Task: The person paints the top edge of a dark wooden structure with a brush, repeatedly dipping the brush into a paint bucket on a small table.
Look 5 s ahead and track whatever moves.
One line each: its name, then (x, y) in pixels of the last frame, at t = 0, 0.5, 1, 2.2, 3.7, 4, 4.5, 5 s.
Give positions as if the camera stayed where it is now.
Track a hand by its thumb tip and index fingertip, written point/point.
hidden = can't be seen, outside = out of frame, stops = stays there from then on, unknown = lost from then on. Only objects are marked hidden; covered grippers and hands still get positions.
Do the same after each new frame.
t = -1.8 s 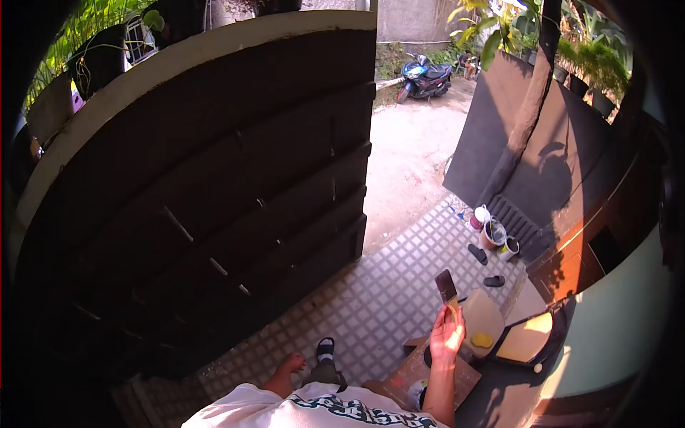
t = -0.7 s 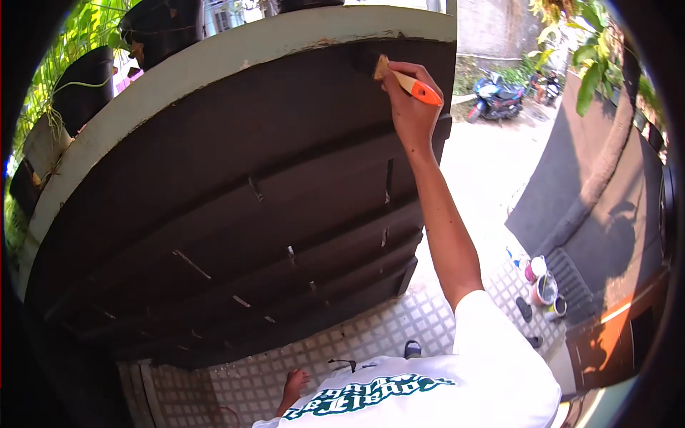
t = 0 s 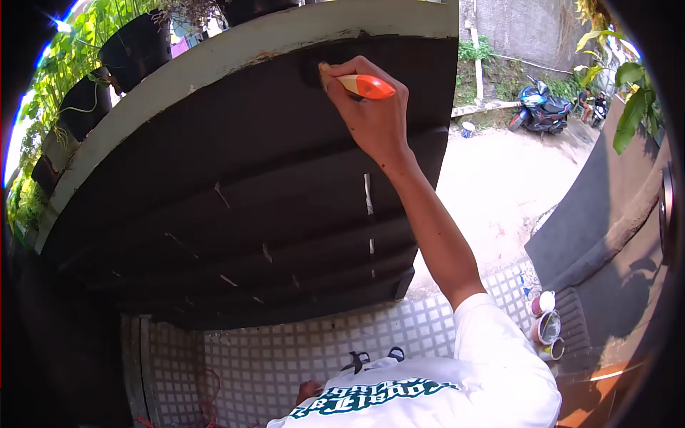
paintbrush with orange-tipped wooden handle: (345, 80) (398, 75) (483, 77) (474, 93) (424, 141) (443, 131) (463, 127) (470, 92)
left hand: (317, 377)/(321, 378) (299, 360)/(302, 361) (310, 354)/(312, 357) (319, 354)/(322, 356) stops
right hand: (337, 79)/(341, 74) (391, 71)/(393, 65) (474, 67)/(474, 66) (468, 86)/(470, 86) (418, 137)/(419, 132) (434, 129)/(436, 126) (454, 123)/(455, 120) (457, 86)/(461, 84)

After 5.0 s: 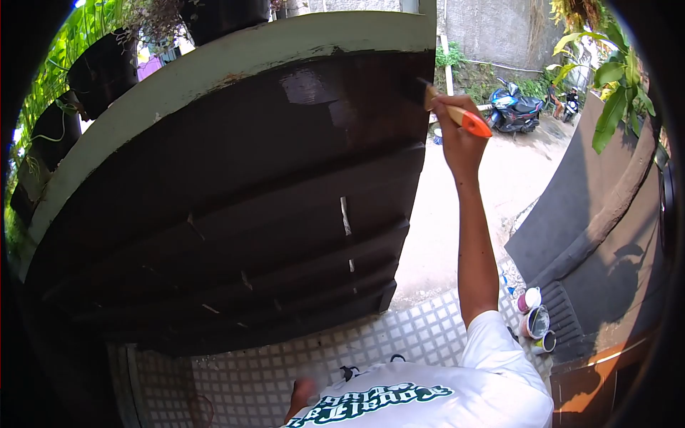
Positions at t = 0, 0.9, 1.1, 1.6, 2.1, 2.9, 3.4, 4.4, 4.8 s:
paintbrush with orange-tipped wooden handle: (449, 109) (414, 144) (355, 161) (396, 165) (274, 206) (250, 216) (254, 206) (179, 228) (301, 148)
left hand: (310, 378)/(312, 379) (301, 377)/(304, 378) (300, 387)/(303, 387) (294, 385)/(297, 385) (300, 384)/(304, 385) (307, 394)/(309, 394) (286, 405)/(289, 404) (259, 393)/(262, 393) (263, 390)/(265, 391)
right hand: (436, 103)/(440, 100) (407, 137)/(404, 133) (349, 162)/(349, 151) (388, 159)/(386, 156) (267, 205)/(267, 200) (248, 215)/(247, 211) (252, 205)/(249, 201) (177, 225)/(171, 221) (298, 148)/(297, 140)

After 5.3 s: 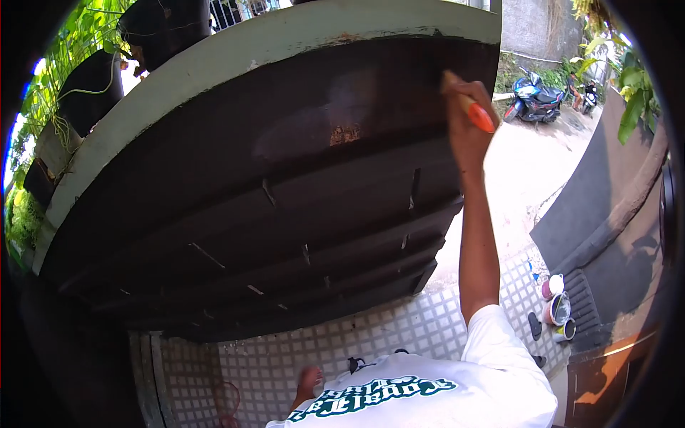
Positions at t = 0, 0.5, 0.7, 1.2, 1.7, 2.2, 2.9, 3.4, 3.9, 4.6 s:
paintbrush with orange-tipped wooden handle: (463, 97) (384, 85) (473, 72) (404, 91) (506, 77) (529, 80) (420, 105) (269, 154) (342, 100) (341, 87)
left hand: (316, 366)/(318, 367) (323, 365)/(325, 365) (321, 365)/(323, 365) (324, 367)/(326, 368) (338, 363)/(339, 364) (346, 367)/(348, 367) (322, 368)/(325, 369) (303, 374)/(306, 375) (291, 373)/(294, 374) (284, 375)/(288, 375)
right hand: (452, 88)/(454, 87) (363, 78)/(368, 77) (461, 62)/(464, 66) (387, 90)/(391, 85) (500, 69)/(500, 70) (520, 67)/(521, 69) (410, 98)/(412, 98) (262, 151)/(260, 147) (335, 94)/(333, 91) (335, 82)/(334, 77)

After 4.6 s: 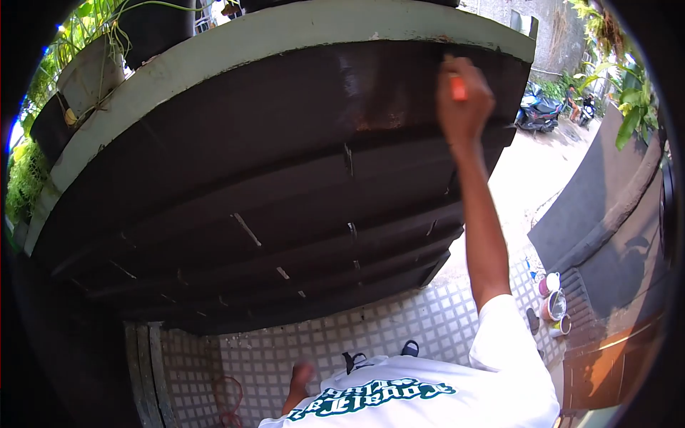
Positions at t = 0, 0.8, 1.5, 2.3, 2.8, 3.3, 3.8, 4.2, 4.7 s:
paintbrush with orange-tipped wooden handle: (453, 75) (435, 126) (505, 135) (533, 135) (476, 138) (539, 130) (539, 135) (537, 115) (549, 115)
left hand: (310, 363)/(312, 364) (306, 370)/(309, 372) (330, 358)/(333, 360) (349, 351)/(351, 352) (356, 353)/(358, 355) (358, 350)/(360, 351) (364, 348)/(365, 349) stops
right hand: (449, 70)/(449, 67) (432, 126)/(433, 121) (498, 133)/(499, 126) (530, 132)/(530, 132) (467, 137)/(472, 131) (536, 126)/(537, 127) (535, 133)/(537, 133) (533, 111)/(536, 111) (545, 111)/(547, 111)

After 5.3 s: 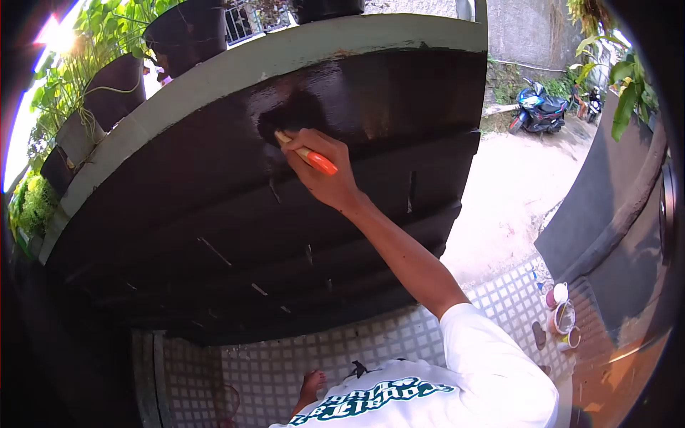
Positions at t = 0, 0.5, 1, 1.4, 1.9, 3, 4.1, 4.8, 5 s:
paintbrush with orange-tipped wooden handle: (299, 149) (419, 84) (298, 107) (476, 75) (407, 99) (495, 77) (506, 110) (496, 135) (474, 136)
left hand: (321, 370)/(324, 372) (309, 378)/(312, 379) (303, 381)/(307, 383) (296, 378)/(300, 379) (314, 384)/(316, 385) (332, 367)/(335, 368) stops
right hand: (291, 154)/(290, 147) (411, 83)/(411, 81) (285, 104)/(289, 104) (465, 65)/(469, 69) (395, 93)/(397, 90) (485, 68)/(487, 71) (501, 106)/(502, 105) (490, 129)/(490, 129) (470, 136)/(470, 134)

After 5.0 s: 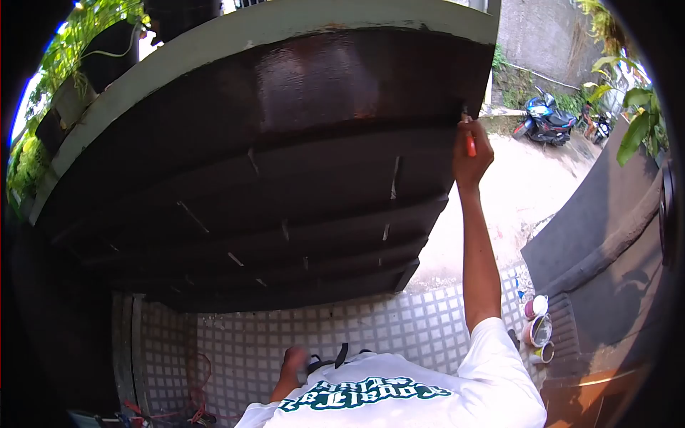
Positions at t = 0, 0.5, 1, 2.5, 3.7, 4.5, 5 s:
paintbrush with orange-tipped wooden handle: (468, 128) (287, 156) (273, 157) (225, 127) (132, 141) (173, 131) (342, 120)
left hand: (301, 349)/(304, 350) (278, 365)/(281, 366) (264, 371)/(268, 373) (240, 361)/(245, 363) (241, 368)/(243, 369) stops
right hand: (464, 128)/(463, 126) (282, 153)/(282, 149) (266, 154)/(265, 153) (221, 121)/(220, 124) (128, 140)/(128, 138) (170, 130)/(169, 127) (332, 112)/(335, 114)

